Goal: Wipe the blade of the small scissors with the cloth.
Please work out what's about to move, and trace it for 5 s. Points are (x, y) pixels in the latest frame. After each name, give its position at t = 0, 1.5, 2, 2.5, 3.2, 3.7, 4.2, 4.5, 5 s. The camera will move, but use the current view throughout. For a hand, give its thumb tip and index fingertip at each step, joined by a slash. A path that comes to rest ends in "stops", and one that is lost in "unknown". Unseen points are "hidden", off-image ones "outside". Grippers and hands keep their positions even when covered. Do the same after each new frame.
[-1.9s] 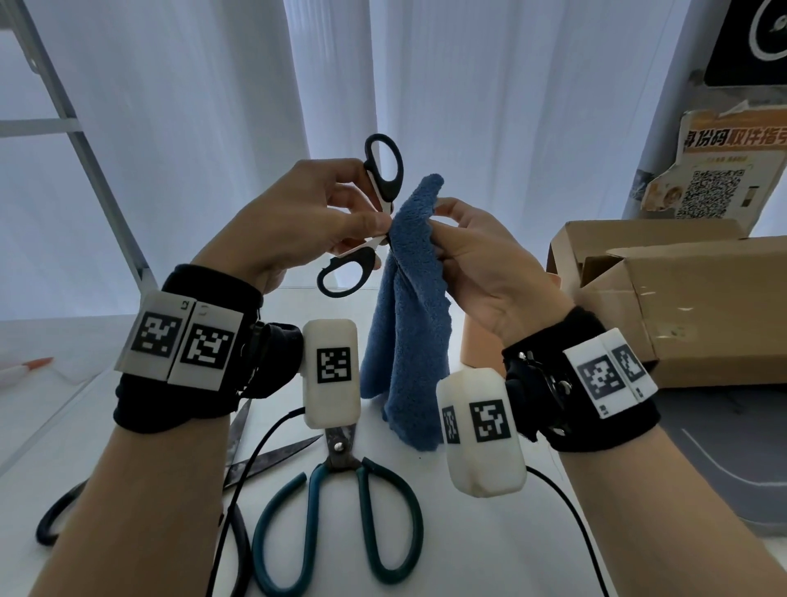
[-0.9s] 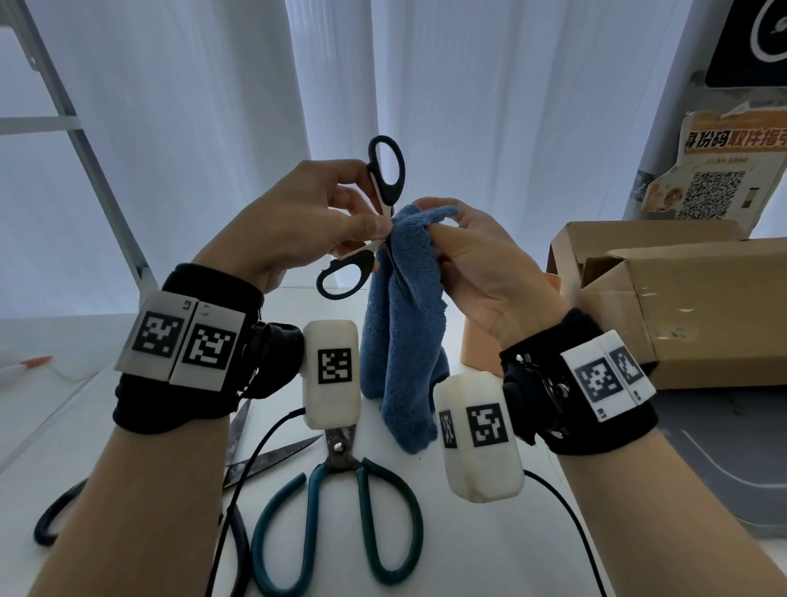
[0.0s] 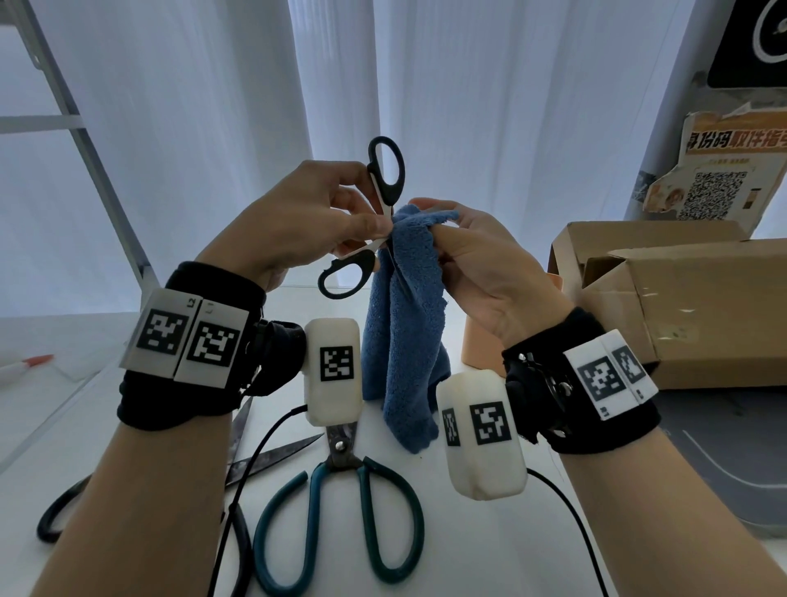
small black-handled scissors: (389, 231) (390, 230) (387, 234) (375, 230) (370, 232) (370, 239) (370, 237) (367, 242) (369, 244)
blue cloth: (408, 322) (414, 317) (409, 318) (421, 309) (415, 319) (408, 328) stops
left hand: (391, 225)/(386, 214) (383, 221)/(381, 217) (383, 224)/(381, 220) (368, 225)/(370, 221) (371, 232)/(365, 235) (372, 239)/(372, 234) (375, 234)/(379, 230) (367, 235)/(370, 232) (371, 240)/(372, 238)
right hand: (409, 225)/(406, 205) (430, 212)/(426, 193) (418, 227)/(417, 202) (472, 200)/(463, 190) (390, 221)/(385, 232) (379, 258)/(371, 264) (371, 257)/(382, 276) (379, 260)/(370, 268) (381, 264)/(378, 250)

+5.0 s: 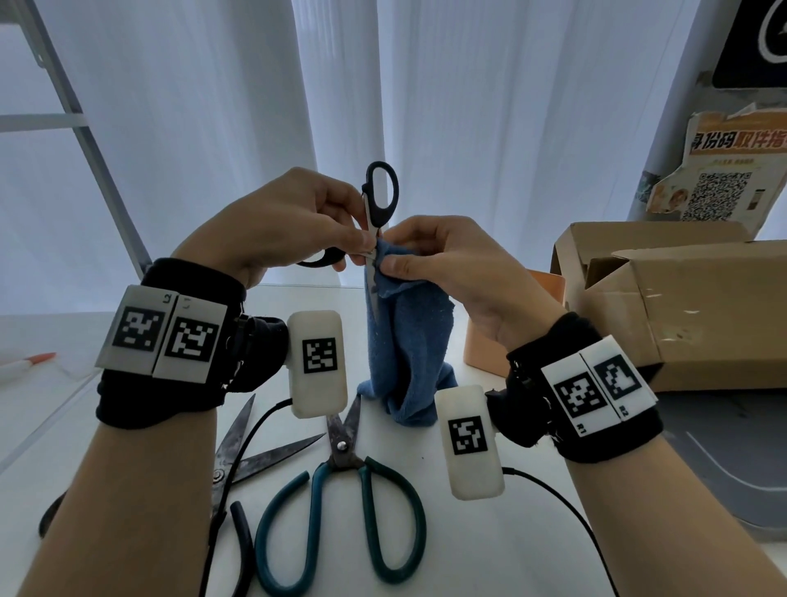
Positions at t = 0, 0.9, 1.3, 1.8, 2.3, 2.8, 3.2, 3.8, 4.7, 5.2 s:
small black-handled scissors: (371, 244) (379, 238) (378, 236) (365, 234) (360, 229) (337, 221) (365, 243) (386, 242) (369, 242) (369, 241)
blue cloth: (409, 329) (409, 333) (409, 332) (414, 326) (423, 325) (434, 323) (416, 316) (412, 341) (415, 339) (428, 342)
left hand: (374, 239)/(375, 238) (379, 237)/(381, 234) (377, 238)/(380, 236) (365, 223)/(365, 225) (361, 218)/(358, 216) (341, 211)/(342, 207) (359, 240)/(363, 233) (380, 244)/(394, 231) (370, 234)/(378, 224) (366, 230)/(370, 225)
right hand: (383, 263)/(381, 249) (375, 256)/(394, 235) (368, 253)/(390, 233) (393, 247)/(405, 223) (405, 241)/(415, 219) (445, 212)/(458, 202) (419, 204)/(405, 201) (388, 276)/(388, 232) (396, 262)/(390, 231) (386, 253)/(403, 237)

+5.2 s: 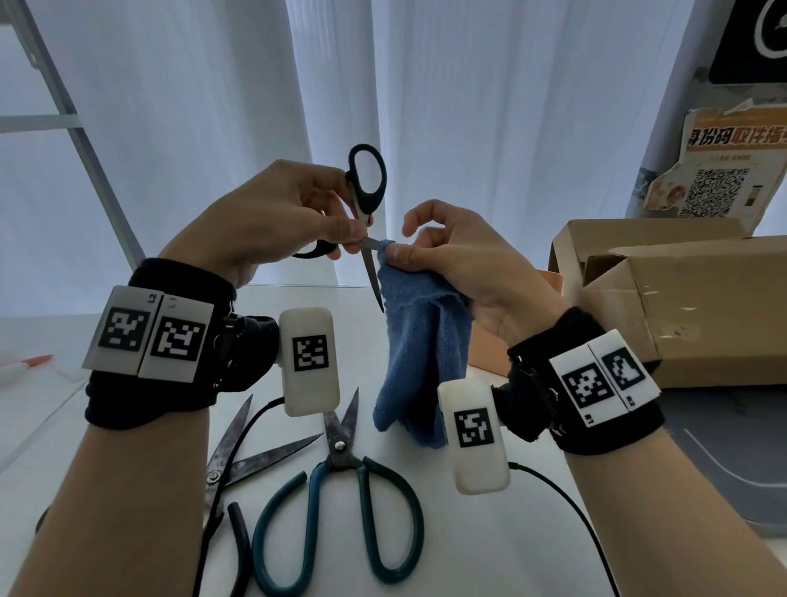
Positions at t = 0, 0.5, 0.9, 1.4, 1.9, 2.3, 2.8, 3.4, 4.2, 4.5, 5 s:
small black-handled scissors: (364, 240) (329, 224) (349, 247) (371, 240) (366, 244) (337, 236) (365, 253) (368, 255) (370, 252) (361, 250) (351, 241)
blue cloth: (424, 341) (441, 333) (408, 331) (410, 336) (423, 341) (438, 342) (415, 339) (416, 347) (421, 349) (419, 349) (433, 345)
left hand: (361, 229)/(365, 224) (333, 212)/(336, 206) (349, 237)/(350, 230) (365, 243)/(373, 235) (370, 237)/(372, 229) (344, 229)/(344, 220) (362, 247)/(366, 242) (369, 246)/(373, 239) (369, 243)/(373, 237) (364, 238)/(363, 234) (351, 232)/(352, 227)
right hand: (382, 252)/(398, 236) (427, 235)/(430, 212) (382, 238)/(377, 225) (367, 263)/(385, 239) (390, 267)/(398, 240) (425, 248)/(411, 240) (384, 234)/(389, 260) (389, 273)/(404, 240) (386, 271)/(409, 246) (387, 271)/(411, 245) (386, 264)/(422, 242)

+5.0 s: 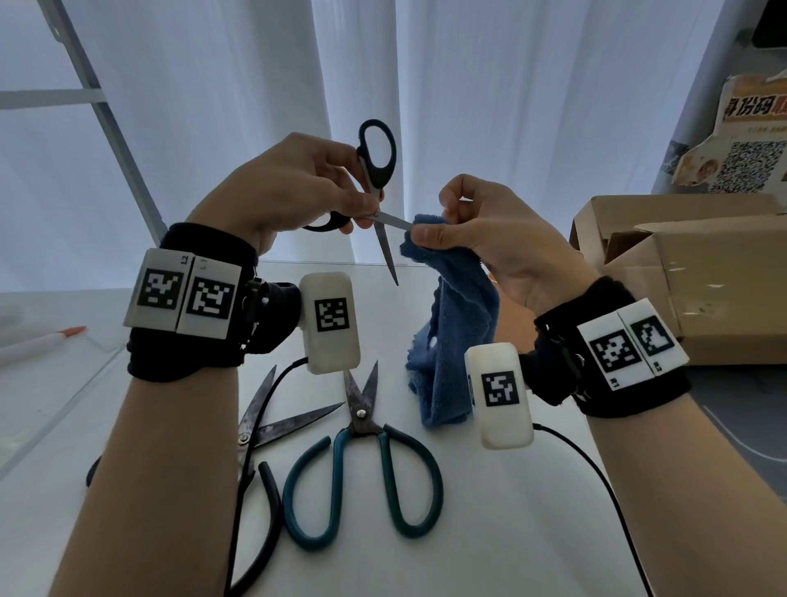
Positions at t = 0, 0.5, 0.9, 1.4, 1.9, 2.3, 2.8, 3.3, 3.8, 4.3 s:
small black-handled scissors: (375, 214) (365, 211) (365, 180) (390, 188) (394, 188) (381, 174) (381, 178) (387, 197) (407, 215) (388, 208)
blue cloth: (455, 318) (460, 317) (439, 309) (425, 310) (429, 310) (441, 318) (438, 313) (430, 297) (437, 309) (431, 301)
left hand: (375, 205)/(376, 200) (366, 202)/(365, 198) (361, 169)/(367, 179) (392, 177)/(392, 183) (392, 176)/(394, 180) (373, 162)/(380, 167) (378, 167)/(382, 177) (386, 180)/(386, 189) (402, 202)/(403, 199) (388, 193)/(387, 196)
right hand: (410, 237)/(447, 215) (416, 232)/(441, 218) (439, 194)/(436, 196) (420, 201)/(408, 190) (417, 209)/(429, 195) (430, 223)/(444, 203) (448, 203)/(443, 182) (412, 207)/(417, 185) (417, 228)/(430, 206) (418, 208)/(433, 195)

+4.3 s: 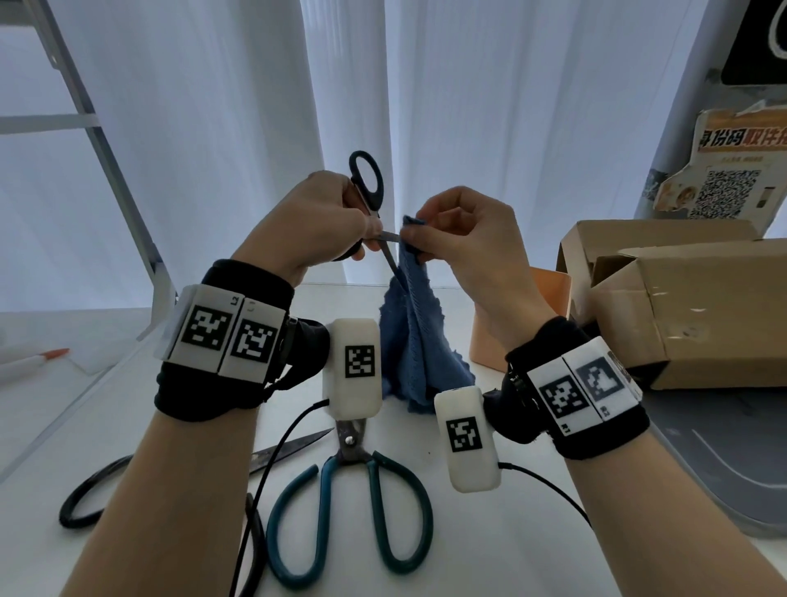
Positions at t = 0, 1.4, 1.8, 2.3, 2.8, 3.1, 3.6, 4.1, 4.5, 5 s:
small black-handled scissors: (378, 234) (359, 221) (382, 226) (357, 201) (339, 197) (349, 208) (380, 211) (392, 211) (364, 193) (355, 230)
blue cloth: (419, 326) (431, 346) (402, 322) (414, 318) (402, 322) (401, 318) (408, 318) (413, 321) (410, 322) (433, 309)
left hand: (377, 220)/(376, 223) (359, 212)/(358, 219) (385, 218)/(383, 225) (351, 194)/(357, 204) (332, 186)/(338, 194) (345, 195)/(348, 202) (376, 199)/(378, 202) (388, 201)/(390, 206) (356, 179)/(360, 182) (360, 221)/(357, 225)
right hand: (406, 235)/(421, 222) (437, 249)/(445, 242) (420, 227)/(393, 220) (436, 214)/(419, 211) (423, 219)/(407, 214) (412, 221)/(395, 212) (404, 227)/(403, 220) (394, 237)/(439, 229) (395, 240)/(444, 232) (445, 207)/(467, 200)

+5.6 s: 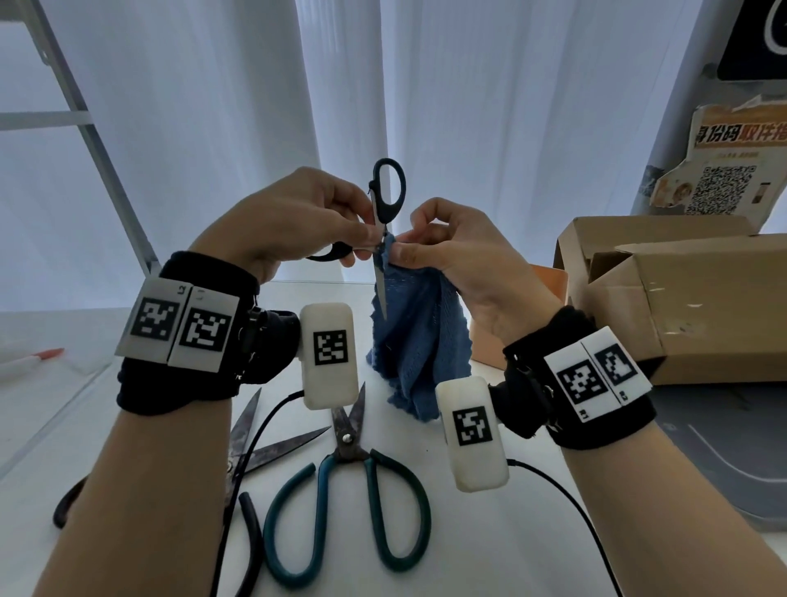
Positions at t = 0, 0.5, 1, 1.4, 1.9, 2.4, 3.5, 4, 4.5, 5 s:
small black-handled scissors: (379, 240) (354, 219) (367, 209) (383, 223) (379, 220) (355, 201) (366, 206) (351, 195) (387, 221) (359, 212)
blue cloth: (419, 327) (436, 327) (409, 315) (412, 323) (418, 323) (425, 327) (401, 326) (417, 335) (414, 322) (435, 327)
left hand: (383, 233)/(376, 235) (357, 203)/(354, 211) (360, 196)/(363, 204) (382, 204)/(381, 207) (377, 206)/(377, 218) (346, 190)/(351, 202) (362, 192)/(368, 199) (343, 180)/(349, 187) (387, 207)/(389, 215) (357, 200)/(360, 212)
right hand: (387, 255)/(413, 237) (431, 243)/(452, 231) (411, 216)/(401, 219) (387, 247)/(414, 231) (388, 242)/(422, 223) (412, 249)/(438, 229) (388, 245)/(412, 235) (412, 250)/(446, 237) (410, 216)/(415, 207) (442, 225)/(449, 219)

